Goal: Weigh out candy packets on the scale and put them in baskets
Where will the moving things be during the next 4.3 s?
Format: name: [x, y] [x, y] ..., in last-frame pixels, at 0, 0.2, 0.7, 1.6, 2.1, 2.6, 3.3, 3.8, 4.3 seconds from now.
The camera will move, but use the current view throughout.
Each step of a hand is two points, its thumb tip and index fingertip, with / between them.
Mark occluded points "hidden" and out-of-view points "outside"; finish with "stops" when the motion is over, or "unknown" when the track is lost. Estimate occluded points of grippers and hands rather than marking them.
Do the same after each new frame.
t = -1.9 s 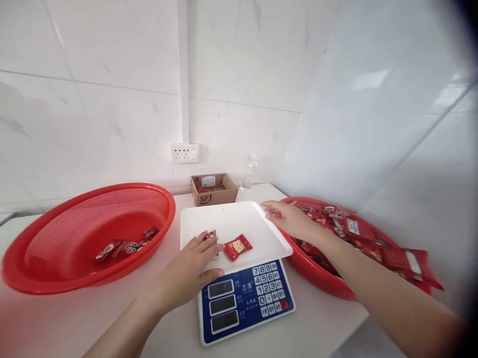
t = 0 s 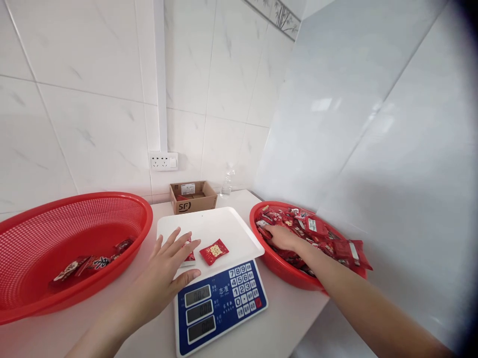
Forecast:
red candy packet: hidden [270, 219] [212, 235] [198, 241] stops
left hand: [196, 267]/[201, 242] [197, 267]/[200, 242] [193, 267]/[197, 240] [176, 250]/[182, 240] [188, 256]/[195, 246] [189, 253]/[191, 243] [190, 256]/[192, 246] stops
right hand: [265, 239]/[260, 233] [267, 223]/[267, 218] [211, 232]/[211, 231] [269, 228]/[267, 228] [259, 228]/[261, 229] [271, 231]/[263, 231] [273, 242]/[267, 234] [276, 241]/[270, 235] [273, 213]/[268, 210]

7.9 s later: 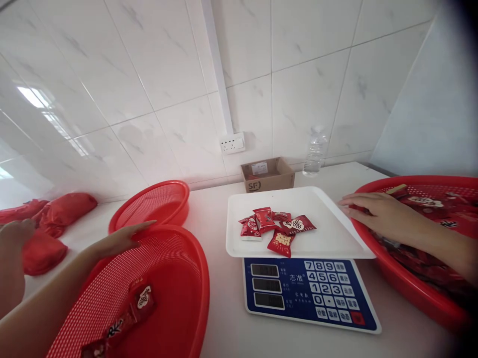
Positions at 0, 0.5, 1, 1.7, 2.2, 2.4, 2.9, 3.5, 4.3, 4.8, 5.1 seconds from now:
red plastic mesh basket: [138, 298] [164, 232] stops
red plastic mesh basket: [151, 209] [194, 201] [189, 198] [189, 198] [189, 198] [189, 198] [189, 198] [189, 198] [187, 199] stops
red candy packet with yellow label: [282, 243] [282, 243] [282, 243] [282, 243] [282, 243] [282, 243] [314, 227] [242, 200] hidden hidden hidden
red and white candy packet: [250, 229] [250, 229] [250, 229] [258, 222] hidden hidden hidden hidden hidden hidden hidden
dark red candy packet with white label: [300, 225] [300, 225] [300, 225] [300, 225] [300, 225] [300, 225] [318, 223] [246, 189] hidden hidden hidden
left hand: [140, 244]/[156, 221] [169, 219]/[179, 213] [217, 220]/[219, 203] [268, 225]/[261, 219] [224, 195]/[220, 190] [267, 217]/[263, 196] [334, 236]/[323, 223] [253, 190]/[251, 187] [232, 191]/[227, 181] [258, 203]/[255, 188] [242, 201]/[240, 189]
right hand: [346, 206]/[337, 206] [345, 207]/[338, 206] [344, 207]/[338, 207] [343, 206]/[337, 206] [343, 207]/[336, 206] [343, 207]/[336, 206] [343, 207]/[335, 206] [343, 207]/[335, 207] [349, 203]/[340, 201] [376, 235]/[361, 220] [394, 234]/[369, 222]

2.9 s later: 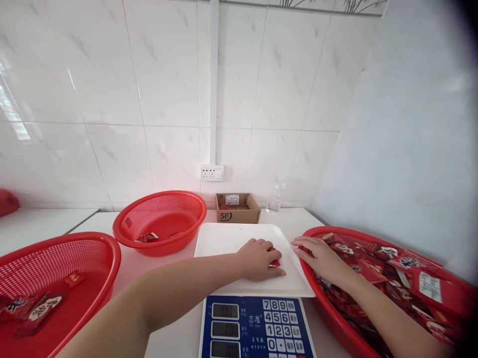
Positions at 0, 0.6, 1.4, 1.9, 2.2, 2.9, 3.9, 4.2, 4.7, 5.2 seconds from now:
red candy packet with yellow label: [273, 265] [215, 230] hidden hidden hidden hidden hidden hidden hidden hidden
dark red candy packet with white label: [276, 261] [220, 219] hidden hidden hidden hidden hidden hidden hidden hidden
silver candy packet: hidden hidden hidden hidden [325, 265] [236, 248] stops
left hand: [288, 275]/[280, 260] [226, 222]/[224, 217] [207, 219]/[203, 208] [231, 236]/[229, 221] [216, 232]/[215, 219] [215, 233]/[216, 223] [219, 239]/[220, 229] [219, 240]/[221, 230] stops
right hand: [295, 247]/[290, 245] [295, 247]/[290, 246] [299, 244]/[293, 241] [316, 275]/[307, 260] [328, 275]/[312, 263] [308, 234]/[302, 221] [310, 259]/[309, 260] [302, 248]/[300, 253] [311, 263]/[306, 244] [307, 259]/[304, 246]

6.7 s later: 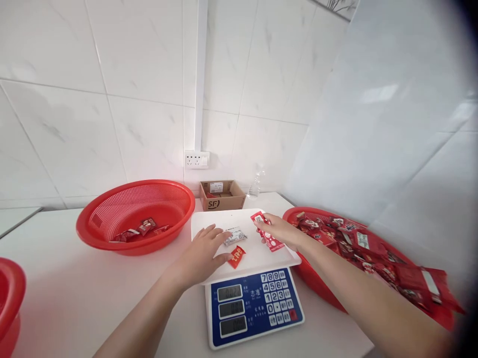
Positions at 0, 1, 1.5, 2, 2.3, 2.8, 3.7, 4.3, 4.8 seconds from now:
long red packet with white pattern: [267, 231] [254, 247] stops
small orange-red candy packet: hidden hidden hidden hidden hidden hidden hidden [277, 214] [239, 248]
left hand: [229, 254]/[233, 235] [228, 251]/[229, 232] stops
right hand: [251, 222]/[254, 224] [299, 217]/[294, 214] unknown

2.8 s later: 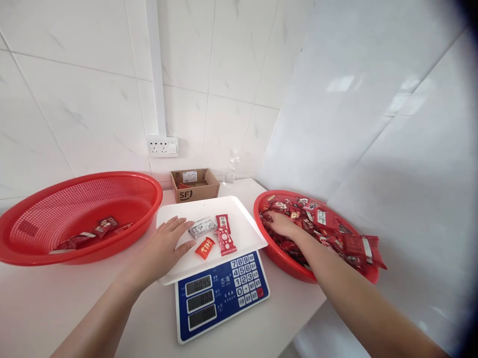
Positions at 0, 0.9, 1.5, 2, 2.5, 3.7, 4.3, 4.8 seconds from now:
red plastic mesh basket: [81, 217] [81, 217] [81, 217] [81, 217] [81, 217] [81, 217] [81, 217] [98, 215]
small orange-red candy packet: hidden hidden [246, 202] [207, 240] stops
left hand: [192, 239]/[192, 223] [191, 242]/[193, 224] [192, 242]/[194, 225] [193, 242]/[194, 224] [212, 257]/[215, 239] outside [12, 258]/[17, 242] outside/[25, 250]
right hand: [263, 221]/[262, 218] [265, 212]/[262, 211] [252, 200]/[249, 205] [250, 202]/[249, 198] [247, 204]/[246, 202] stops

